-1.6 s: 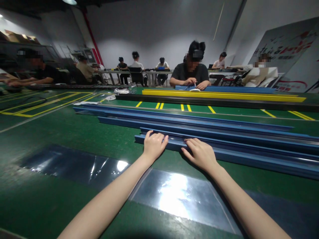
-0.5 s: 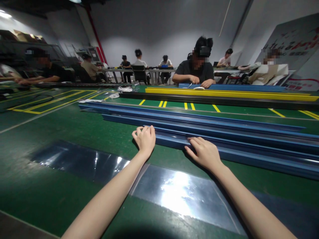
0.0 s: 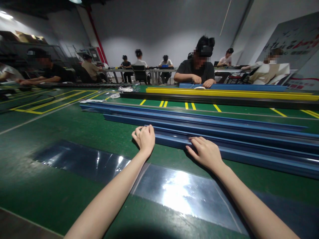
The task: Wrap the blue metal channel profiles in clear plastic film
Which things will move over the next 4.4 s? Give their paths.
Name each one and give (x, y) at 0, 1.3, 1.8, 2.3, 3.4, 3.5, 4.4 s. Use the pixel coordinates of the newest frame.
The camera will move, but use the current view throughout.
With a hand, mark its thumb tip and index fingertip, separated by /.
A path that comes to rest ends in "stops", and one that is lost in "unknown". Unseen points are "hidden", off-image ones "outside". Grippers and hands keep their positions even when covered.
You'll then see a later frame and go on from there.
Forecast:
blue metal channel profile: (243, 151) (248, 153) (256, 154) (252, 155) (220, 147) (217, 146) (212, 140)
left hand: (151, 126)/(154, 132) (170, 134)/(167, 137) (181, 138)/(181, 139) (205, 138)/(200, 137) (159, 131)/(159, 131) (165, 132)/(164, 132) (177, 129)/(177, 128)
right hand: (188, 146)/(190, 143) (194, 147)/(194, 143) (217, 151)/(217, 139) (215, 150)/(217, 138) (217, 141)/(221, 143) (210, 139)/(215, 143) (207, 136)/(208, 128)

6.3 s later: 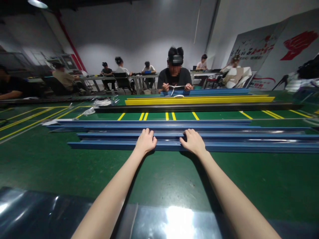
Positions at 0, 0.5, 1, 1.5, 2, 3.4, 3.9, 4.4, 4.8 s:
blue metal channel profile: (189, 141) (186, 149) (190, 150) (209, 159) stops
blue metal channel profile: (151, 124) (151, 124) (151, 124) (156, 128) (157, 129) (156, 146) (161, 155) (159, 158) (160, 159)
left hand: (154, 137)/(152, 136) (154, 140)/(153, 140) (156, 141)/(153, 141) (161, 128)/(160, 120) (164, 132)/(160, 122) (158, 163)/(150, 143) (163, 173)/(156, 153) (162, 175)/(155, 155) (151, 156)/(147, 154)
right hand: (181, 138)/(183, 137) (183, 141)/(185, 141) (184, 143)/(184, 141) (187, 128)/(188, 123) (181, 130)/(185, 123) (192, 159)/(199, 144) (193, 170)/(200, 155) (191, 173)/(200, 159) (192, 174)/(200, 160)

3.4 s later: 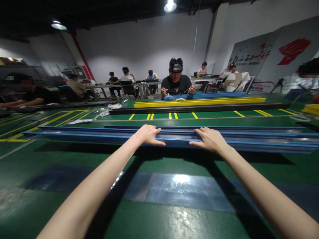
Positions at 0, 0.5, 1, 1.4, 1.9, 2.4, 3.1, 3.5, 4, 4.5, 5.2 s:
blue metal channel profile: (162, 139) (167, 148) (165, 150) (166, 150) (166, 149) (163, 144) (161, 146) (154, 145) (147, 144) (140, 144) (136, 142)
left hand: (165, 145)/(158, 133) (168, 154)/(162, 141) (168, 157)/(162, 144) (159, 143)/(155, 143) (155, 142)/(155, 142) (153, 138)/(154, 138) (160, 141)/(157, 141) (195, 145)/(191, 142) (189, 143)/(185, 143) (168, 142)/(167, 141) (182, 140)/(180, 140)
right hand: (190, 142)/(196, 133) (191, 152)/(197, 142) (190, 155)/(198, 146) (191, 155)/(197, 147) (189, 153)/(196, 146) (185, 148)/(193, 142) (189, 150)/(192, 143) (210, 145)/(207, 144) (230, 152)/(229, 149) (217, 155)/(223, 144) (196, 151)/(203, 140)

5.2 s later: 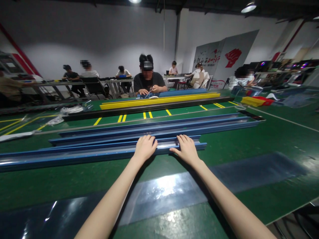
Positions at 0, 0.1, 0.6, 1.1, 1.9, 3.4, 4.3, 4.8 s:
blue metal channel profile: (100, 153) (100, 153) (103, 152) (105, 151) (108, 152) (111, 152) (114, 152) (114, 152)
clear plastic film sheet: (148, 197) (148, 197) (148, 197) (148, 197) (148, 197) (154, 196) (154, 179) (149, 157)
left hand: (156, 141)/(155, 140) (159, 140)/(158, 139) (167, 141)/(164, 140) (165, 141)/(163, 141) (166, 141)/(164, 140) (166, 140)/(164, 139) (169, 139)/(168, 136) (169, 145)/(168, 143)
right hand: (170, 149)/(177, 137) (169, 148)/(176, 137) (176, 147)/(176, 137) (188, 138)/(187, 136) (188, 139)/(187, 136) (186, 184)/(184, 173) (181, 161)/(181, 164) (190, 140)/(188, 142)

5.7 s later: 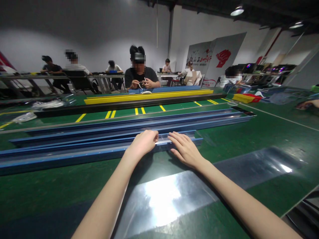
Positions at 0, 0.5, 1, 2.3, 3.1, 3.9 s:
clear plastic film sheet: (130, 149) (124, 152) (116, 153) (109, 151) (105, 150) (103, 151)
left hand: (153, 140)/(157, 142) (162, 138)/(162, 133) (171, 145)/(167, 135) (169, 141)/(164, 134) (161, 136)/(158, 136) (166, 140)/(165, 136)
right hand: (172, 149)/(169, 138) (176, 143)/(174, 133) (188, 137)/(185, 130) (186, 137)/(188, 132) (187, 134)/(188, 134) (185, 137)/(185, 134)

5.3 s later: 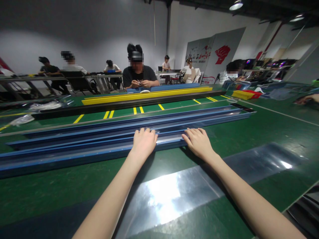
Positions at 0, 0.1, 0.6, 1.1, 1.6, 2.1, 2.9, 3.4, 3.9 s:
left hand: (157, 135)/(153, 136) (160, 136)/(157, 136) (163, 139)/(162, 138) (160, 136)/(158, 135) (166, 139)/(163, 138) (166, 139)/(163, 137) (167, 143)/(168, 136) (169, 146)/(167, 141) (174, 144)/(170, 144)
right hand: (183, 135)/(184, 133) (181, 137)/(182, 133) (180, 137)/(180, 132) (181, 137)/(181, 134) (179, 139)/(179, 133) (177, 140)/(177, 135) (201, 129)/(199, 138) (200, 131)/(201, 140) (198, 130)/(198, 139)

